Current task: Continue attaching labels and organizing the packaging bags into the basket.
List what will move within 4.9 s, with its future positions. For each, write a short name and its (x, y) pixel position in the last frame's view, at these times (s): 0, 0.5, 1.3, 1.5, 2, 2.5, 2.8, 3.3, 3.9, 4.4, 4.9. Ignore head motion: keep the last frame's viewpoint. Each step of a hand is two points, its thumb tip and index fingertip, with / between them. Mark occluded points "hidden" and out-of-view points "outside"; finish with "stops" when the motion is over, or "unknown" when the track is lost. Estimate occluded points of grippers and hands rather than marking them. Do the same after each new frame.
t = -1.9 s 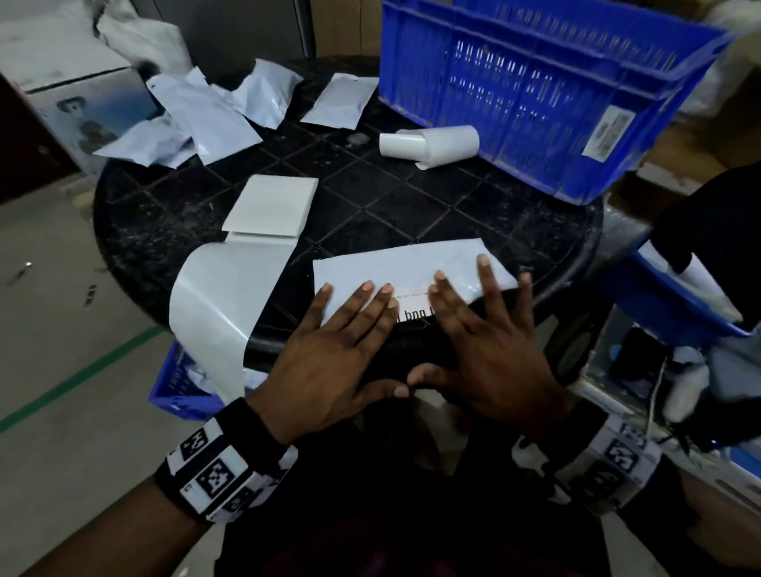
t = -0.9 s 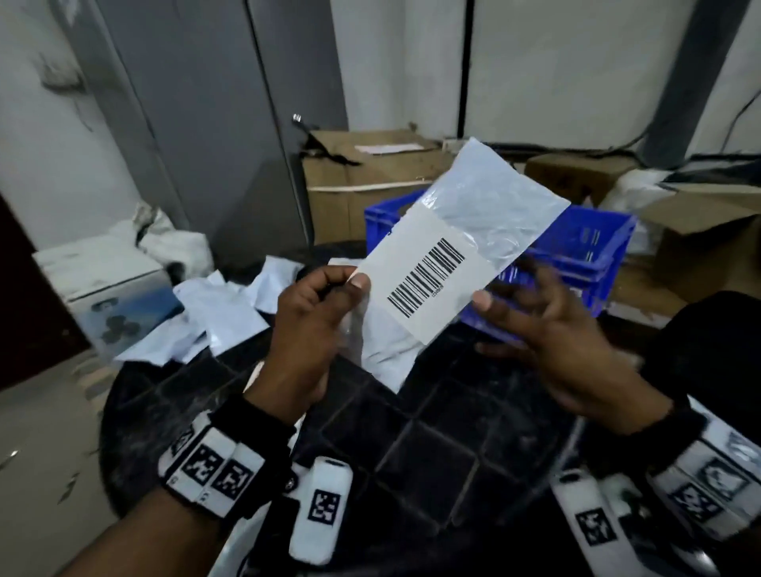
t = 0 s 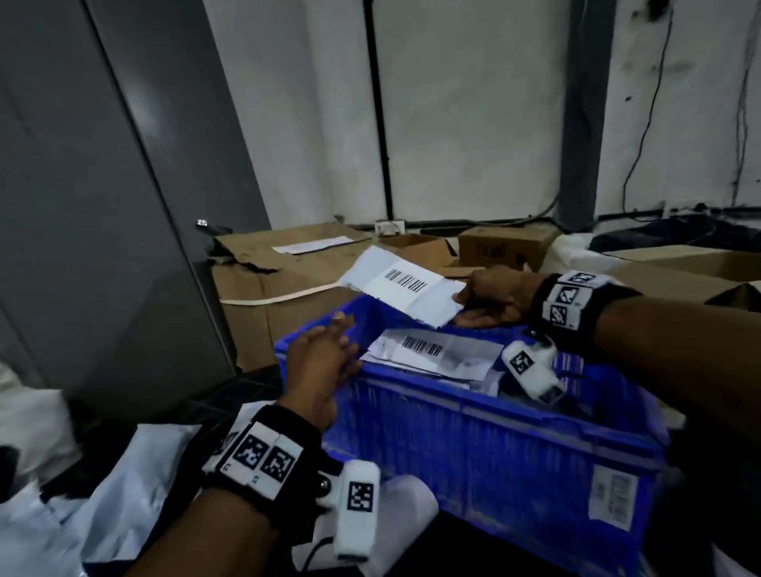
white packaging bag with barcode: (402, 285) (428, 337) (405, 339) (420, 343) (432, 345) stops
white packaging bag: (250, 415) (250, 415) (250, 415) (250, 415) (250, 415) (242, 457) (244, 453) (175, 473) outside hidden hidden
left hand: (343, 310)/(352, 320) (351, 320)/(351, 328) (354, 307)/(352, 323) (371, 313)/(360, 330) (258, 387)/(249, 385) (165, 483)/(168, 490) (189, 487)/(196, 491) (3, 450)/(115, 495) outside outside outside
right hand: (459, 301)/(453, 299) (486, 328)/(485, 327) (410, 355)/(427, 339) (407, 336)/(439, 340) (318, 345)/(335, 342) (238, 444)/(254, 435) (249, 446)/(262, 441) (246, 490)/(238, 470) outside unknown

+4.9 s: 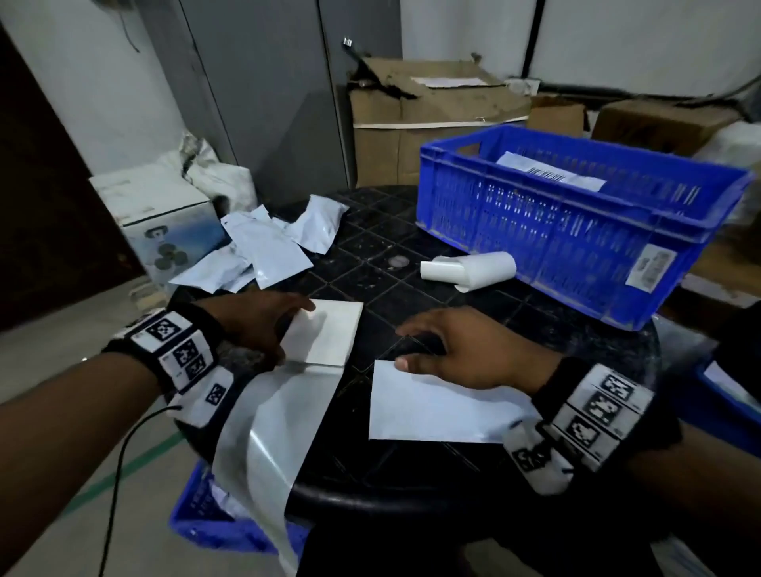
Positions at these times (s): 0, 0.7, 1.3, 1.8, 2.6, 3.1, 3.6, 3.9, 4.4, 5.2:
fan-folded label strip: (297, 381) (307, 372) (314, 369) (310, 387) (340, 411) (322, 421) (323, 424) (326, 419) (315, 413) (288, 390)
barcode label reading mal bng 001: hidden (312, 371) (314, 366) (324, 352) (334, 354) (313, 355) (315, 350) (324, 351) (340, 337) (360, 281)
left hand: (279, 364)/(308, 310) (293, 253)/(310, 235) (307, 357)/(286, 353) (298, 372)/(315, 339) (323, 364)/(327, 353) (296, 377)/(307, 363) (300, 369)/(309, 359) (305, 367)/(312, 356) (280, 386)/(290, 371) (225, 442)/(239, 419)
right hand: (396, 360)/(397, 333) (342, 290)/(345, 277) (373, 265)/(374, 275) (321, 316)/(328, 298) (325, 360)/(324, 337) (295, 365)/(299, 327) (306, 356)/(307, 315) (321, 347)/(320, 320) (351, 299)/(361, 275) (370, 226)/(376, 214)

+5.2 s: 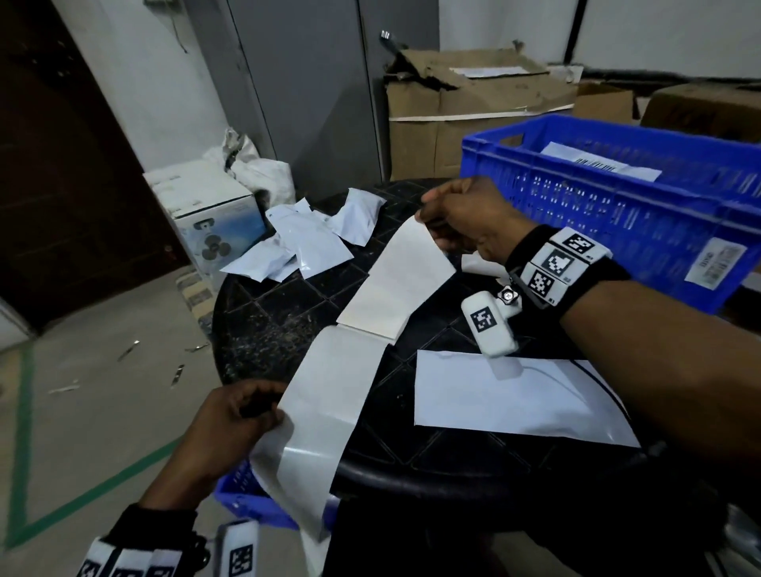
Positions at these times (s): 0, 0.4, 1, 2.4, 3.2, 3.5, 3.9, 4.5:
fan-folded label strip: (335, 375) (419, 334) stops
barcode label reading mal bng 001: (407, 271) (379, 289) (418, 333) (506, 367) (504, 372) (507, 371) (516, 357) (513, 362)
left hand: (279, 420)/(292, 399) (352, 360)/(326, 306) (414, 310)/(414, 290) (503, 325)/(499, 324) (500, 331)/(496, 330) (504, 326)/(498, 327) (516, 312)/(518, 311) (516, 330)/(517, 316)
right hand: (419, 217)/(425, 205) (394, 247)/(398, 236) (473, 261)/(466, 246) (545, 404)/(558, 391) (542, 416)/(559, 396) (543, 417)/(559, 399) (536, 396)/(551, 399) (540, 395)/(552, 401)

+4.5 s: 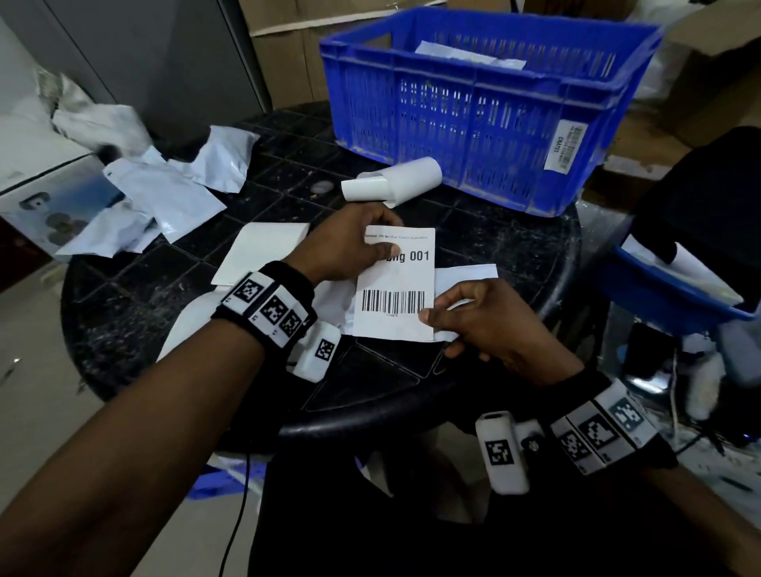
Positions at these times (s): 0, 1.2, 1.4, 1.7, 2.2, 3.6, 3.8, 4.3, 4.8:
white packaging bag: (407, 305) (405, 319) (405, 321) (408, 321) (410, 316) (406, 324) (410, 321) (406, 328) (415, 336)
barcode label reading mal bng 001: (396, 283) (402, 301) (404, 302) (404, 305) (399, 301) (391, 324) (389, 320) (396, 327) (404, 334)
left hand: (396, 251)/(396, 236) (383, 281)/(371, 259) (381, 291)/(371, 262) (377, 295)/(368, 264) (378, 297)/(363, 266) (441, 453)/(394, 341) (459, 464)/(405, 341) (436, 423)/(377, 311) (431, 472)/(387, 350)
right hand: (419, 309)/(434, 311) (442, 312)/(454, 320) (443, 313)/(462, 313) (468, 321)/(489, 317) (408, 416)/(446, 325) (442, 419)/(450, 314) (433, 432)/(434, 329) (456, 314)/(453, 270) (449, 416)/(449, 321)

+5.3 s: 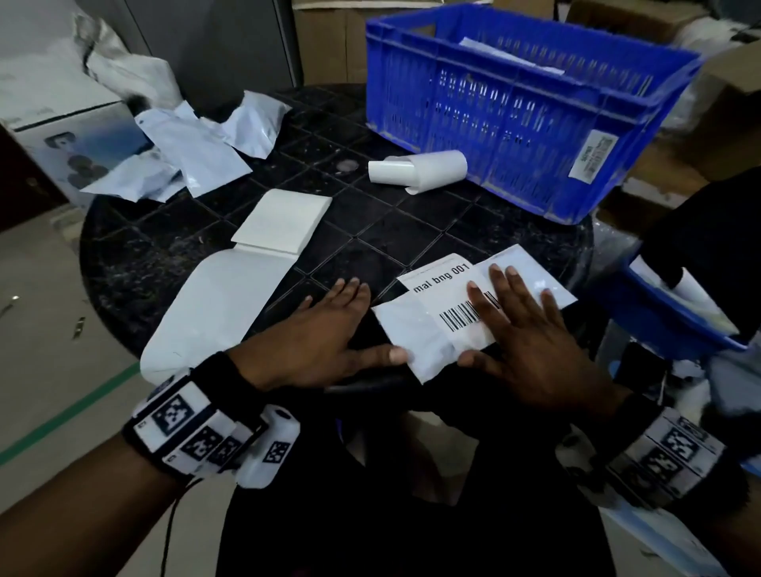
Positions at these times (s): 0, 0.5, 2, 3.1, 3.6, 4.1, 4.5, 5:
white packaging bag: (473, 309) (449, 344) (406, 313) (399, 332) (407, 340) (404, 263) (401, 300) (408, 300)
barcode label reading mal bng 001: (452, 303) (410, 333) (411, 289) (393, 330) (414, 331) (402, 259) (410, 325) (411, 328)
left hand: (407, 355)/(369, 285) (398, 347)/(367, 323) (361, 279)/(338, 237) (409, 305)/(387, 309) (379, 297)/(351, 312) (389, 267)/(391, 251) (393, 370)/(376, 325) (412, 418)/(380, 321)
right hand: (463, 354)/(471, 287) (376, 401)/(404, 325) (471, 276)/(483, 279) (440, 290)/(435, 254) (436, 290)/(437, 293) (447, 260)/(436, 248) (469, 338)/(453, 320) (419, 385)/(439, 311)

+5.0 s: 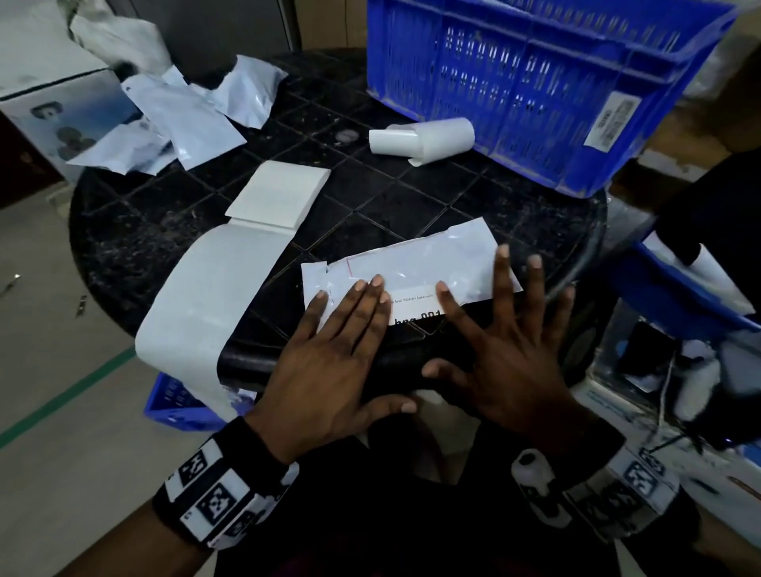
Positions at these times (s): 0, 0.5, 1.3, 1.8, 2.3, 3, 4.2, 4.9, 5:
left hand: (414, 397)/(381, 298) (402, 415)/(374, 313) (412, 402)/(366, 318) (431, 400)/(364, 315) (436, 404)/(376, 308) (421, 399)/(373, 312) (397, 365)/(371, 318) (415, 362)/(375, 325) (407, 356)/(377, 327)
right hand: (422, 365)/(443, 287) (396, 391)/(419, 297) (392, 383)/(407, 304) (403, 379)/(420, 297) (404, 371)/(421, 291) (416, 371)/(442, 300) (445, 350)/(454, 300) (449, 338)/(455, 313) (450, 338)/(457, 313)

